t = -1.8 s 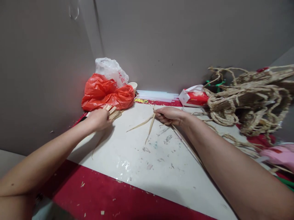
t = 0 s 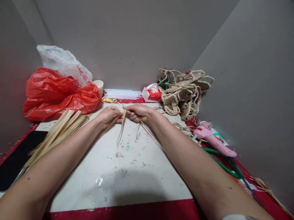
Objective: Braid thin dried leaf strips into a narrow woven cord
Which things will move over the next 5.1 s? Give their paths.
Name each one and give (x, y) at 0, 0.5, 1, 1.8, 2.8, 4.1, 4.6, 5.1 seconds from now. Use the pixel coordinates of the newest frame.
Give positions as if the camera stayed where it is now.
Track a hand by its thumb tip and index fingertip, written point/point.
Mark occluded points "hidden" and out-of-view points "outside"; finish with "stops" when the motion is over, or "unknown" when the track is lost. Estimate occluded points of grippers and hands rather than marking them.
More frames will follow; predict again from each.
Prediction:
braided cord of dried leaf strips: (124, 113) (122, 113) (121, 113) (124, 117) (123, 114) (124, 115) (124, 115) (118, 120)
right hand: (125, 109)/(130, 111) (123, 109)/(128, 112) (120, 110)/(124, 113) (122, 112)/(125, 112) (123, 114)/(127, 115) (123, 114)/(128, 117) (127, 115)/(128, 119) (117, 117)/(125, 124)

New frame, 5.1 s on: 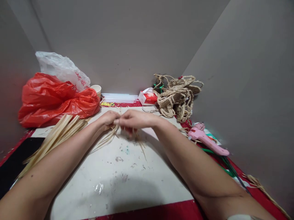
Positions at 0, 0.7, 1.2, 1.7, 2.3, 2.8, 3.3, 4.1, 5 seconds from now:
braided cord of dried leaf strips: (117, 124) (122, 118) (123, 117) (128, 123) (123, 120) (123, 120) (120, 120) (116, 123) (122, 119)
right hand: (116, 121)/(124, 128) (121, 117)/(127, 119) (120, 117)/(125, 119) (120, 117)/(125, 118) (123, 121)/(125, 122) (125, 122)/(125, 124) (120, 124)/(120, 127) (120, 110)/(125, 118) (121, 117)/(128, 120)

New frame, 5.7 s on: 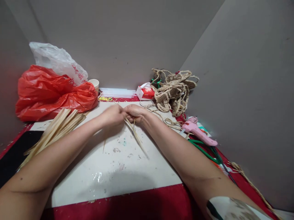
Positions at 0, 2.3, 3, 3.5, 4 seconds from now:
braided cord of dried leaf strips: (126, 117) hidden hidden hidden (116, 117)
wide dried leaf strip: hidden (52, 133) (62, 115) (64, 93) (128, 139)
right hand: (120, 113)/(123, 115) (58, 121)/(60, 122) (64, 106)/(64, 102) (70, 77)/(70, 79) (121, 121)/(124, 123)

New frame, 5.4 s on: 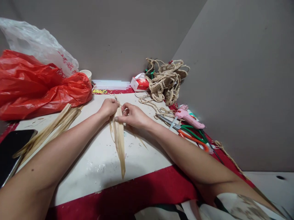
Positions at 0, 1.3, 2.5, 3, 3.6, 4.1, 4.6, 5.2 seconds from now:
wide dried leaf strip: (119, 139) (126, 140) hidden (147, 130) (60, 130) stops
right hand: (117, 119)/(122, 113) (121, 114)/(123, 114) outside/(255, 36) (125, 122)/(129, 125) (122, 93)/(124, 97) (121, 103)/(125, 103) (123, 103)/(126, 104) (123, 102)/(126, 104)

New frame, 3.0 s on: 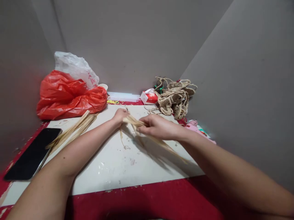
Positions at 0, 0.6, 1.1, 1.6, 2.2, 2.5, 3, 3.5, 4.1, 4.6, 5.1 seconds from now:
wide dried leaf strip: (156, 139) (90, 128) stops
right hand: (136, 129)/(140, 132) (135, 104)/(137, 108) (132, 113)/(136, 113) (134, 113)/(137, 114) (134, 112)/(137, 114) (136, 113)/(137, 116) (133, 111)/(132, 114) (130, 118)/(128, 119) (130, 109)/(132, 114) (129, 111)/(135, 115) (130, 114)/(132, 115)

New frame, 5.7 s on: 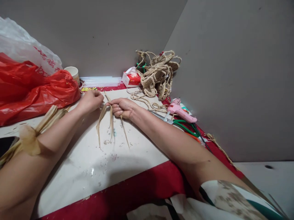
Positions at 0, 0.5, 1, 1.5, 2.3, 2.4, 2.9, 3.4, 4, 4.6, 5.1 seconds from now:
left hand: (106, 101)/(106, 100) (111, 105)/(109, 108) (111, 106)/(109, 109) (111, 105)/(105, 107) (113, 105)/(109, 107) (113, 106)/(109, 108) (110, 113)/(109, 114) (109, 102)/(109, 104) (112, 107)/(110, 111) (112, 107)/(104, 107) (112, 105)/(109, 106)
right hand: (108, 104)/(109, 104) (110, 107)/(111, 108) (112, 107)/(116, 110) (109, 115)/(110, 119) (108, 101)/(114, 108) (108, 103)/(115, 107) (109, 106)/(117, 105) (110, 104)/(114, 104) (112, 108)/(112, 113) (111, 110)/(111, 115) (112, 99)/(118, 107)

